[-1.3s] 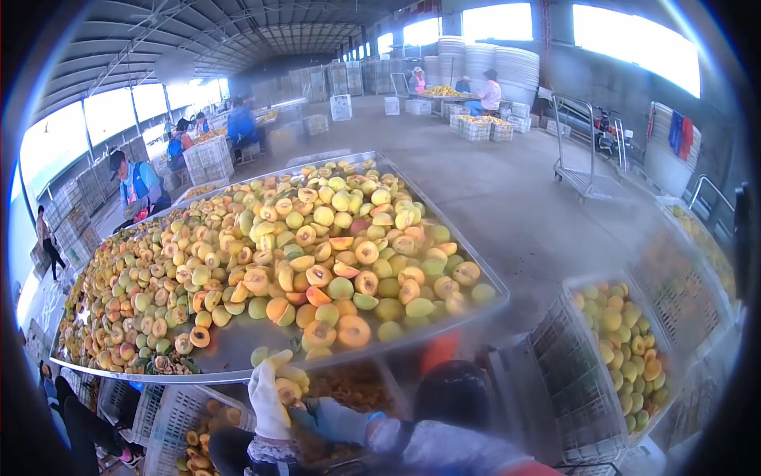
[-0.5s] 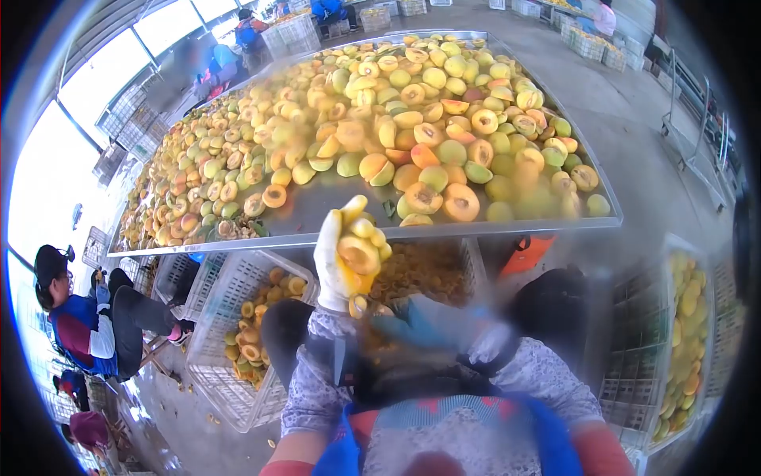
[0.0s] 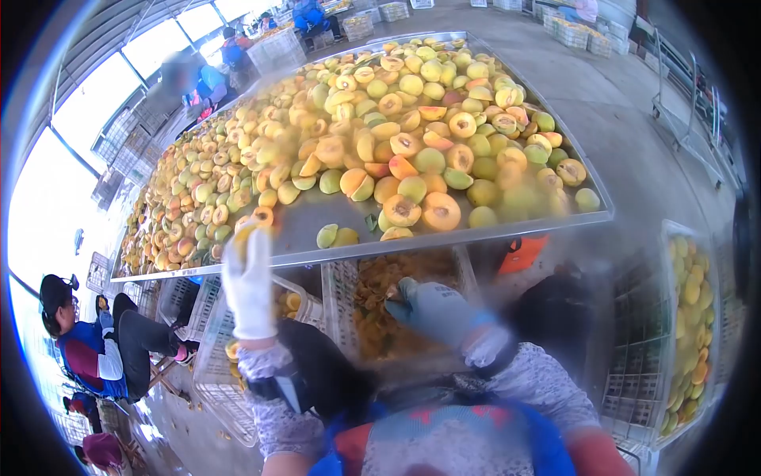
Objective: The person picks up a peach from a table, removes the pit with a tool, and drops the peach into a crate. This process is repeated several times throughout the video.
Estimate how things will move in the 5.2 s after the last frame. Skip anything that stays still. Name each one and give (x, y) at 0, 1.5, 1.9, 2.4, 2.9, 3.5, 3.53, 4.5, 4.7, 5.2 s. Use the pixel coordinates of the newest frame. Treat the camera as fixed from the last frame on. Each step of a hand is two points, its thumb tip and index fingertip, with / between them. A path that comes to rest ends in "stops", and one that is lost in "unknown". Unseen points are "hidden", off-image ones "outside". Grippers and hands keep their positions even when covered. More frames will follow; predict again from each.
metal pitting tool: (394, 294) (351, 281) (357, 290) (358, 294) (364, 293) (371, 292) (366, 297) (402, 241) (359, 229) (349, 229)
orange peach half: (402, 211) (345, 265) (349, 271) (353, 282) (324, 260) (303, 292) (298, 294) hidden hidden hidden
orange peach half: (353, 182) (353, 182) (353, 182) (353, 182) (353, 182) (353, 182) (353, 182) (327, 197) (330, 217) (335, 218)
left hand: (266, 244)/(254, 229) (303, 241)/(344, 233) (322, 238)/(365, 254) (323, 237)/(347, 276) (283, 229)/(318, 236) (262, 251)/(280, 241) (254, 255)/(272, 244) (334, 193)/(336, 184) (296, 187)/(334, 188) (325, 200)/(338, 188)
right hand: (394, 302)/(401, 293) (358, 293)/(360, 283) (358, 304)/(349, 312) (356, 309)/(374, 332) (401, 324)/(412, 312) (366, 298)/(371, 302) (364, 301)/(368, 304) (395, 260)/(408, 256) (358, 249)/(371, 241) (348, 244)/(364, 239)

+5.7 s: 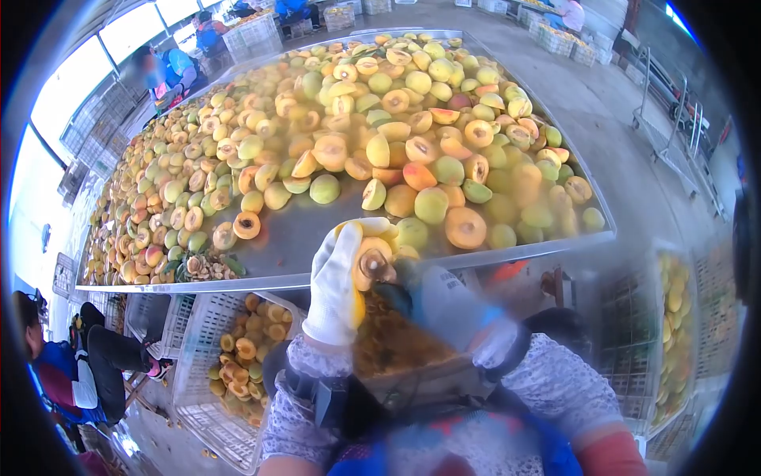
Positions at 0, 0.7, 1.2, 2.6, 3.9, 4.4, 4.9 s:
metal pitting tool: (380, 270) (356, 277) (363, 282) (427, 290) (394, 276) (426, 248) (407, 259)
orange peach half: (372, 262) (349, 262) (354, 268) (209, 327) hidden hidden hidden
green-yellow peach half: (335, 252) (335, 252) (335, 252) (335, 252) (322, 282) hidden hidden
yellow peach half: (361, 258) (361, 258) (361, 258) (361, 258) (361, 258) (349, 251) (341, 233)
left hand: (358, 231)/(382, 227) (317, 225)/(351, 227) (332, 223)/(363, 242) (185, 296)/(195, 287) (293, 264)/(302, 237) (348, 253)/(321, 225) (331, 228)/(335, 204)
right hand: (386, 289)/(393, 284) (356, 291)/(356, 307) (362, 310)/(359, 325) (431, 305)/(444, 303) (394, 287)/(403, 283) (425, 259)/(432, 256) (404, 275)/(413, 270)

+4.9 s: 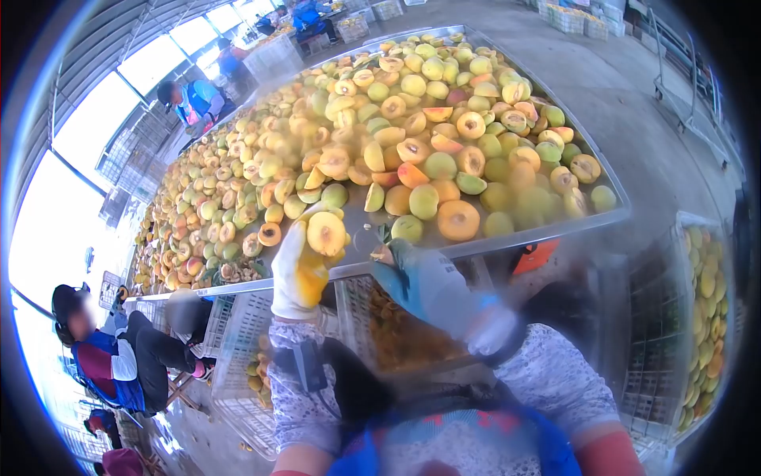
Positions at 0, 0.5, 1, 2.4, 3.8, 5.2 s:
metal pitting tool: (383, 252) (355, 273) (357, 280) (411, 268) (366, 271) (364, 291)
yellow peach half: (326, 233) (344, 255) (343, 267) hidden hidden hidden
green-yellow peach half: (375, 198) (375, 198) (375, 198) (365, 192) (356, 260) (359, 276)
left hand: (314, 230)/(322, 209) (307, 240)/(343, 222) (310, 245)/(342, 240) (362, 187)/(363, 174) (319, 239)/(350, 227) (328, 241)/(364, 260)
right hand: (379, 266)/(391, 262) (357, 284)/(363, 280) (359, 293)/(365, 286) (416, 280)/(424, 271) (377, 286)/(371, 271) (363, 304)/(358, 309)

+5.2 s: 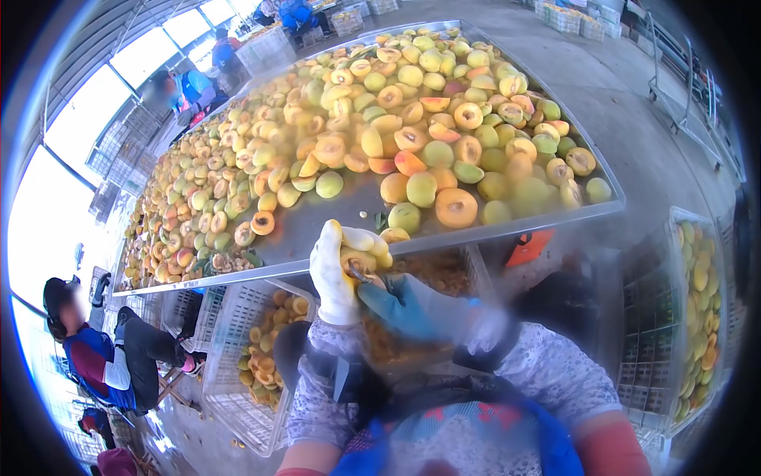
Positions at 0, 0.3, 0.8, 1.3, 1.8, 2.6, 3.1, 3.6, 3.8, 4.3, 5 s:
metal pitting tool: (363, 277) (369, 280) (374, 289) (416, 290) (428, 242) (371, 250) (365, 258) (365, 271) (360, 270) (375, 285) (368, 284)
green-yellow peach half: (358, 262) (366, 262) (370, 271) (243, 261) hidden hidden hidden hidden hidden hidden hidden
yellow-orange peach half: (395, 236) (395, 236) (395, 236) (395, 236) (387, 217) (347, 236) (351, 246) (355, 255) (349, 257) (368, 266) (363, 266)
left hand: (328, 225)/(364, 245) (338, 223)/(369, 246) (337, 225)/(363, 252) (261, 261)/(254, 248) (395, 223)/(391, 214) (315, 219)/(341, 197) (309, 223)/(353, 209) (314, 224)/(360, 224) (315, 224)/(357, 218) (355, 225)/(386, 232) (336, 229)/(374, 220)
right hand: (362, 290)/(355, 296) (370, 296)/(369, 311) (373, 310)/(374, 324) (422, 297)/(428, 289) (433, 253)/(439, 247) (377, 257)/(387, 251) (368, 274)/(364, 258) (367, 290)/(363, 284) (359, 287)/(359, 302) (370, 291)/(376, 303) (370, 301)/(370, 323)

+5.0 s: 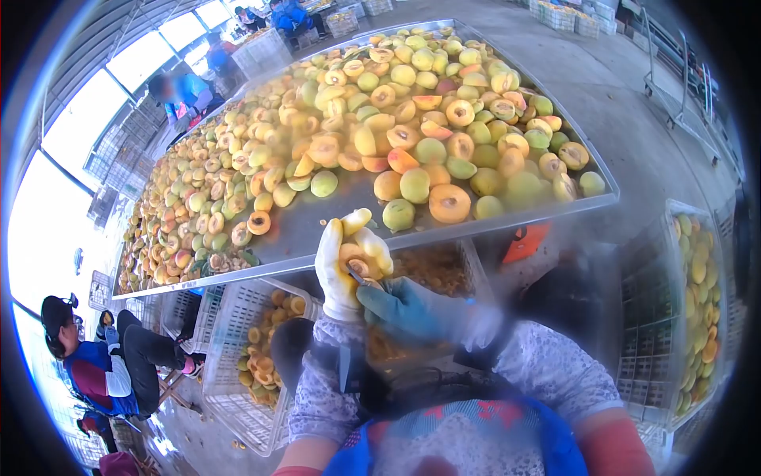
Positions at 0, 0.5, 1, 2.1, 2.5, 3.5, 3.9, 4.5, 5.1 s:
metal pitting tool: (361, 280) (362, 310) (403, 288) (377, 248) (366, 266) (361, 277) (376, 295) (374, 296) (386, 311)
yellow-orange peach half: (356, 261) (336, 280) (198, 305) hidden hidden hidden hidden hidden hidden
green peach half: (398, 214) (398, 214) (398, 214) (356, 238) (354, 255) (356, 263) (374, 276) (372, 277) (313, 262)
left hand: (329, 225)/(365, 215) (301, 247)/(326, 226) (218, 285)/(211, 277) (327, 218)/(354, 204) (330, 222)/(356, 222) (329, 227)/(362, 234) (370, 234)/(397, 268) (350, 225)/(390, 263) (275, 233)/(297, 242)
right hand: (363, 295)/(364, 319) (360, 322)/(371, 313) (411, 296)/(421, 288) (378, 262)/(390, 255) (369, 279)/(379, 271) (361, 291)/(360, 320) (374, 304)/(371, 306) (373, 304)/(383, 327) (385, 323)/(399, 327)

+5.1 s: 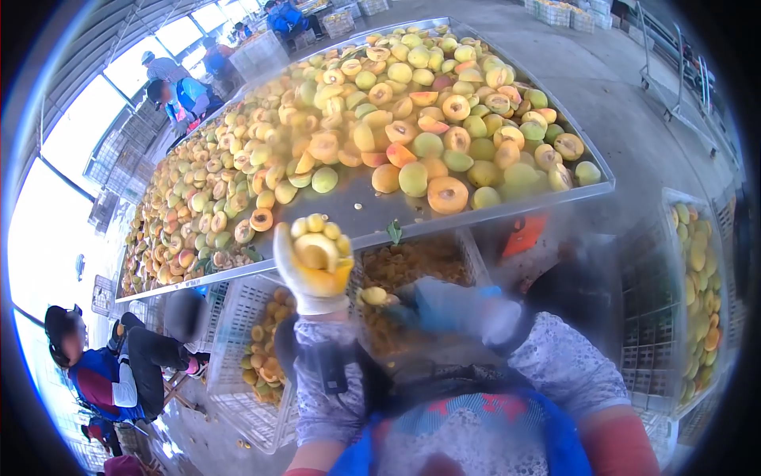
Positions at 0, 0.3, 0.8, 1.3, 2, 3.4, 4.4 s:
metal pitting tool: (388, 300) (412, 262) (421, 243) (392, 230) (371, 255) (355, 280) hidden
green peach half: (315, 252) (199, 302) hidden hidden hidden hidden hidden
orange peach half: (386, 178) (386, 178) (389, 176) (353, 213) (362, 232) (361, 269) (212, 283)
left hand: (278, 225)/(300, 233) (213, 283)/(211, 282) (403, 194)/(386, 162) (321, 190)/(353, 184) (338, 216)/(358, 204) (336, 235)/(367, 248) (234, 262)/(237, 262)
right hand: (386, 312)/(401, 316) (414, 271)/(425, 267) (426, 253)/(433, 246) (392, 243)/(403, 237) (368, 266)/(364, 264) (369, 298)/(380, 328) (422, 285)/(433, 280)

